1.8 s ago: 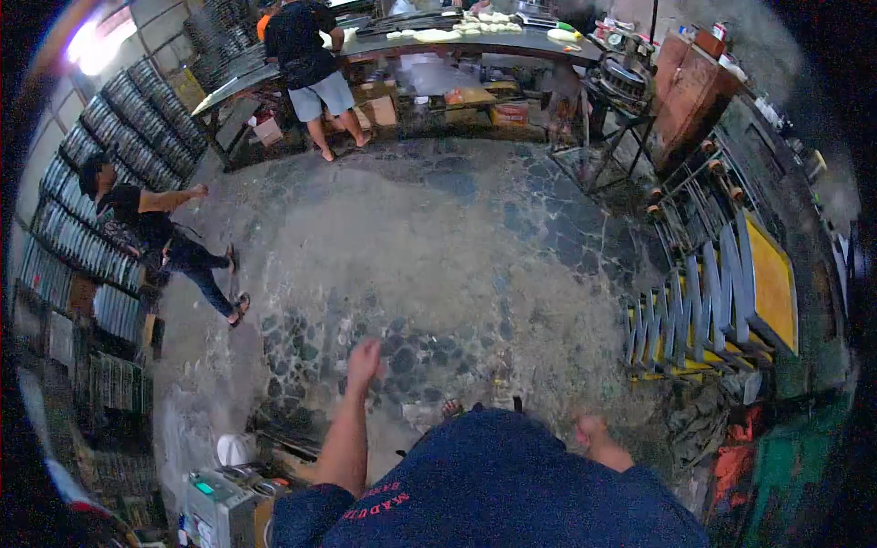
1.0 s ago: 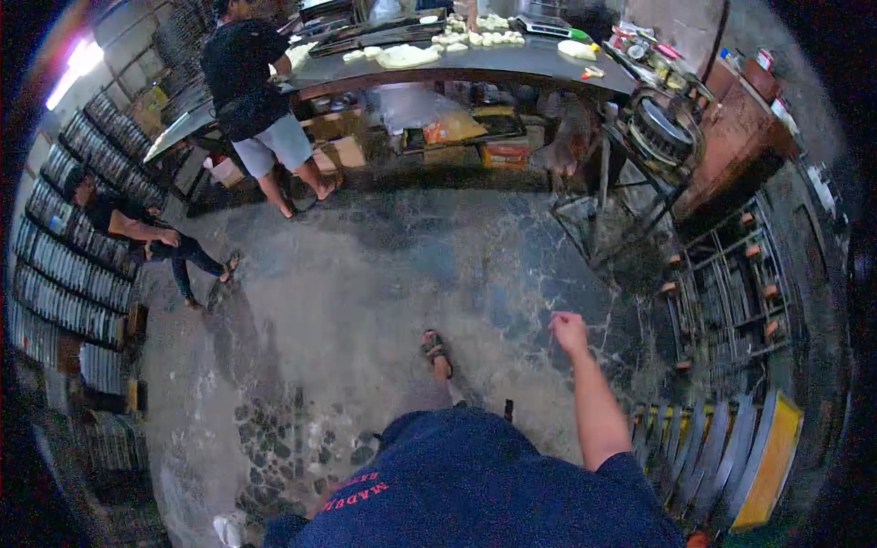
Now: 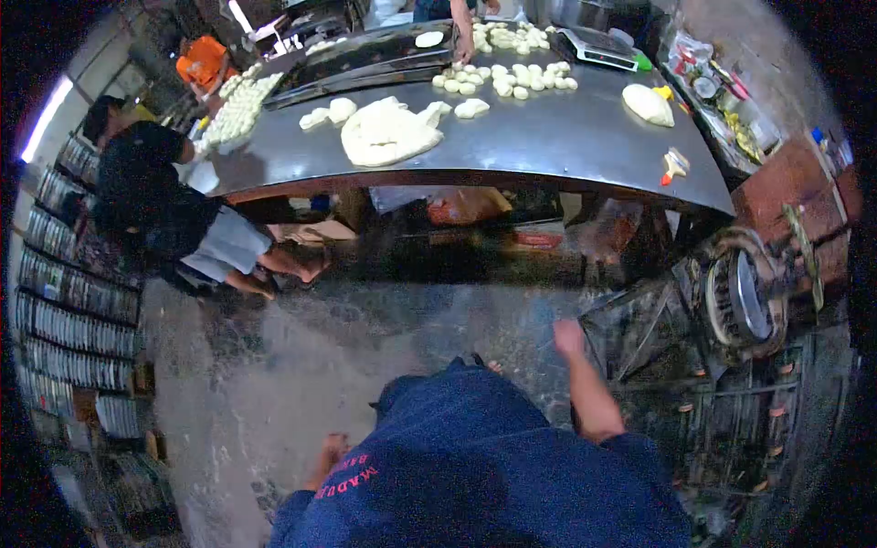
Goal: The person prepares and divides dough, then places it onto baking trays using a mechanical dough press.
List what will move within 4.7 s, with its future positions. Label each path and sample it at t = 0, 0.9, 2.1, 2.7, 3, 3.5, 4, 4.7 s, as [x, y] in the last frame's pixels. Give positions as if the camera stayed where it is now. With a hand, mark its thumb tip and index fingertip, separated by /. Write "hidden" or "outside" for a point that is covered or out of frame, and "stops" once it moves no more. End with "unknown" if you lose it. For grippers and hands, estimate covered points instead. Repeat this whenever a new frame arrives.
small dough ball: hidden [473, 143] [569, 178] [529, 161] [521, 175] [543, 182] [480, 36] [465, 63]
small dough ball: hidden [427, 113] [472, 145] [481, 131] [494, 141] [476, 143] [480, 160] [459, 67]
left hand: [343, 428]/[351, 440] [424, 108]/[430, 111] [476, 143]/[472, 139] [491, 130]/[488, 128] [501, 139]/[499, 136] [489, 144]/[486, 140] [482, 167]/[482, 152] [393, 135]/[389, 138]
right hand: [552, 326]/[560, 325] [459, 114]/[458, 104] [570, 139]/[574, 138] [530, 125]/[532, 123] [522, 134]/[524, 132] [536, 143]/[538, 141] [501, 20]/[503, 10] [454, 79]/[455, 66]

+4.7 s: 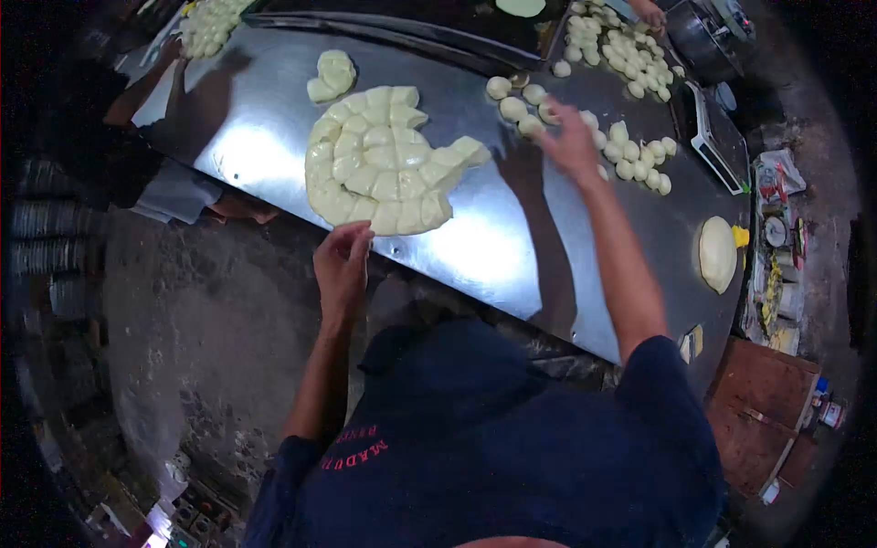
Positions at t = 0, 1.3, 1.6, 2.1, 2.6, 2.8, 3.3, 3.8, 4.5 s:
small dough ball: hidden [592, 280] [593, 296] [560, 254] [577, 272] [553, 278] [582, 73] [575, 80] [575, 80]
small dough ball: hidden [481, 231] [460, 238] [485, 228] [454, 236] [474, 281] [436, 238] [587, 71] [587, 71]
small dough ball: hidden hidden hidden hidden hidden hidden hidden [442, 179] [640, 226]
left hand: [371, 235]/[367, 224] [567, 239]/[561, 229] [528, 240]/[523, 235] [549, 242]/[547, 239] [519, 259]/[522, 251] [519, 307]/[523, 298] [484, 246]/[472, 214] [359, 227]/[361, 223] [482, 245]/[451, 207]
right hand: [532, 131]/[546, 102] [612, 277]/[618, 264] [618, 295]/[623, 291] [587, 254]/[591, 255] [596, 273]/[599, 276] [576, 282]/[577, 280] [564, 169]/[574, 126] [501, 161]/[520, 127] [628, 228]/[646, 217]

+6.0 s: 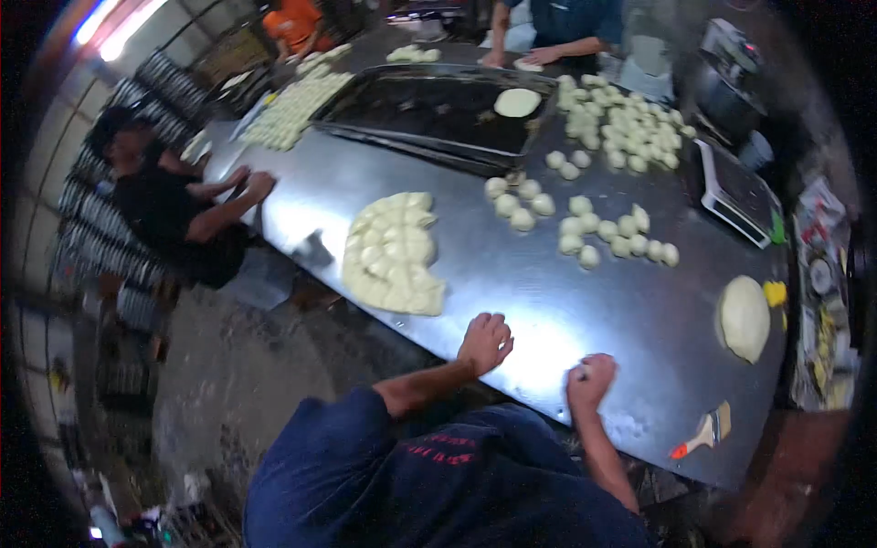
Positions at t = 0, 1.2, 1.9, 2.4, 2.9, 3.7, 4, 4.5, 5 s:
small dough ball: [584, 374] [603, 189] stops
small dough ball: [493, 338] [464, 346] [620, 177] stops
small dough ball: hidden hidden [444, 286] [565, 327] [615, 397] [611, 347] [583, 329] [670, 209] [659, 202]
small dough ball: hidden hidden hidden [402, 304] [433, 297] [480, 305] [509, 315] [498, 362] [577, 343]
left hand: [511, 337]/[505, 337] [479, 360]/[475, 337] [365, 313]/[366, 311] [443, 310]/[435, 302] [453, 303]/[441, 309] [496, 310]/[492, 308] [526, 323]/[521, 320] [498, 369]/[513, 353] [567, 368]/[563, 303]
right hand: [577, 368]/[585, 362] [606, 218]/[626, 195] [415, 289]/[429, 281] [533, 331]/[540, 322] [626, 408]/[633, 395] [605, 339]/[610, 336] [579, 324]/[583, 323] [684, 222]/[704, 205] [573, 345]/[577, 322]

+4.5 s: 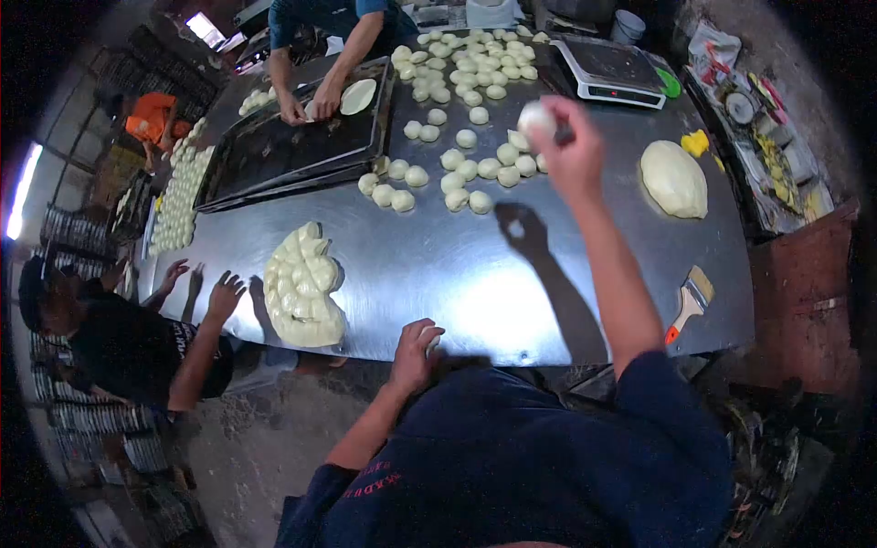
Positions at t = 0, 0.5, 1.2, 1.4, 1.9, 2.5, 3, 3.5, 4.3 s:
pastry brush with orange-tipped handle: [689, 301] [689, 301] [686, 298] [684, 294] [460, 238] [298, 284] [219, 269] [228, 298] [347, 370]
small dough ball: [430, 344] [472, 299] hidden hidden hidden hidden hidden hidden hidden
left hand: [435, 350]/[439, 330] [468, 328]/[436, 271] [400, 360]/[399, 356] [407, 366]/[409, 362] [382, 417]/[389, 416] [372, 469]/[377, 471] [364, 495]/[371, 496] [370, 465]/[375, 467] [316, 383]/[321, 382]
right hand: [528, 130]/[543, 102] [470, 303]/[461, 280] [666, 317]/[691, 310] [675, 303]/[697, 296] [509, 242]/[505, 224] [305, 269]/[305, 256] [217, 263]/[220, 260] [243, 298]/[246, 294] [374, 374]/[377, 363]

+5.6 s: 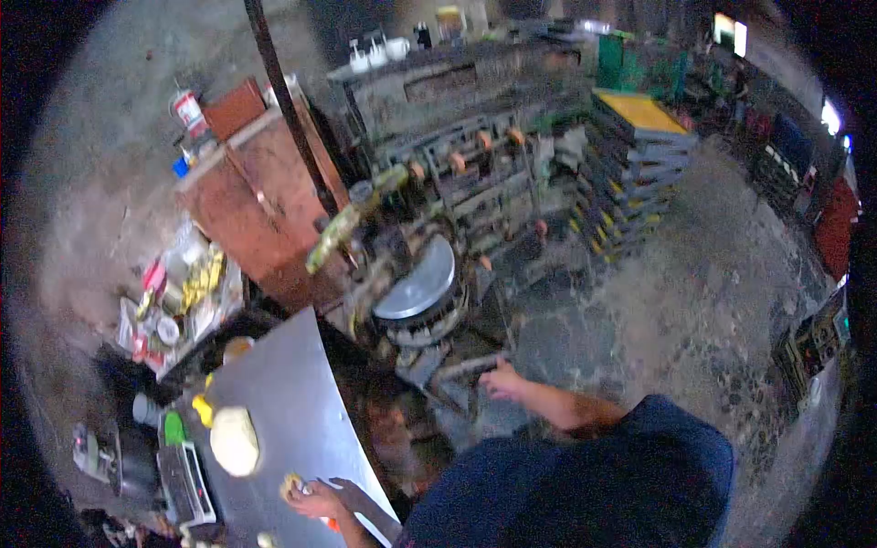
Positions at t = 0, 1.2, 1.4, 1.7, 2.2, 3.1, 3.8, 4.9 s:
long metal dough press lever: [288, 110] [280, 92] [349, 118] [481, 186] [489, 190] [463, 287] [480, 207] [279, 94]
yellow-green press latch handle: [356, 219] [355, 225] [358, 226] [364, 229] [364, 229] [364, 229] [364, 229] [367, 190]
left hand: [307, 484]/[288, 486] [350, 248]/[318, 256] unknown
right hand: [478, 380]/[487, 366] outside unknown

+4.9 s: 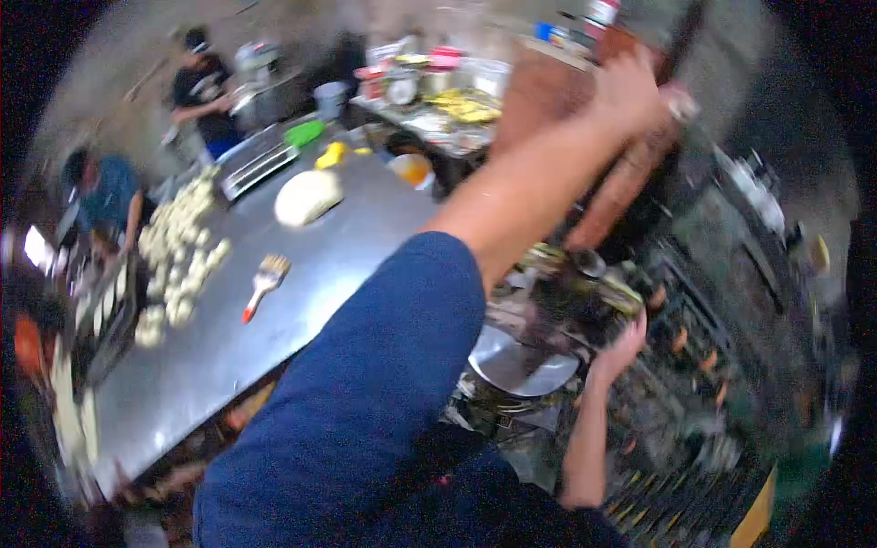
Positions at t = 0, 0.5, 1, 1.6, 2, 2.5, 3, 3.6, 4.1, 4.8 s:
long metal dough press lever: [658, 96] [627, 149] [627, 149] [627, 149] hidden hidden hidden hidden hidden hidden
round metal dough pan: hidden [488, 387] [451, 450] [229, 505] [167, 497] [111, 493] [105, 457] [100, 452] [90, 394] [187, 420]
full round of divided dough: hidden hidden [455, 443] [250, 478] [187, 470] hidden hidden hidden [122, 447] [122, 447]
yellow-green press latch handle: [589, 278] [546, 283] [546, 283] [546, 283] hidden hidden hidden hidden hidden hidden
left hand: [677, 95]/[636, 64] [481, 300]/[479, 297] [399, 435]/[394, 445] [197, 519]/[218, 519] [162, 525]/[175, 518] [115, 497]/[115, 485] [112, 481]/[111, 470] [113, 482]/[114, 472] [142, 522]/[148, 523] [161, 466]/[165, 465]
right hand: [628, 328]/[635, 314] [523, 420]/[497, 414] [530, 449]/[503, 458] [258, 481]/[277, 475] [169, 448]/[181, 445] [125, 495]/[129, 484] [131, 498]/[128, 488] [117, 494]/[115, 486] [103, 387]/[108, 385] [230, 434]/[234, 453]

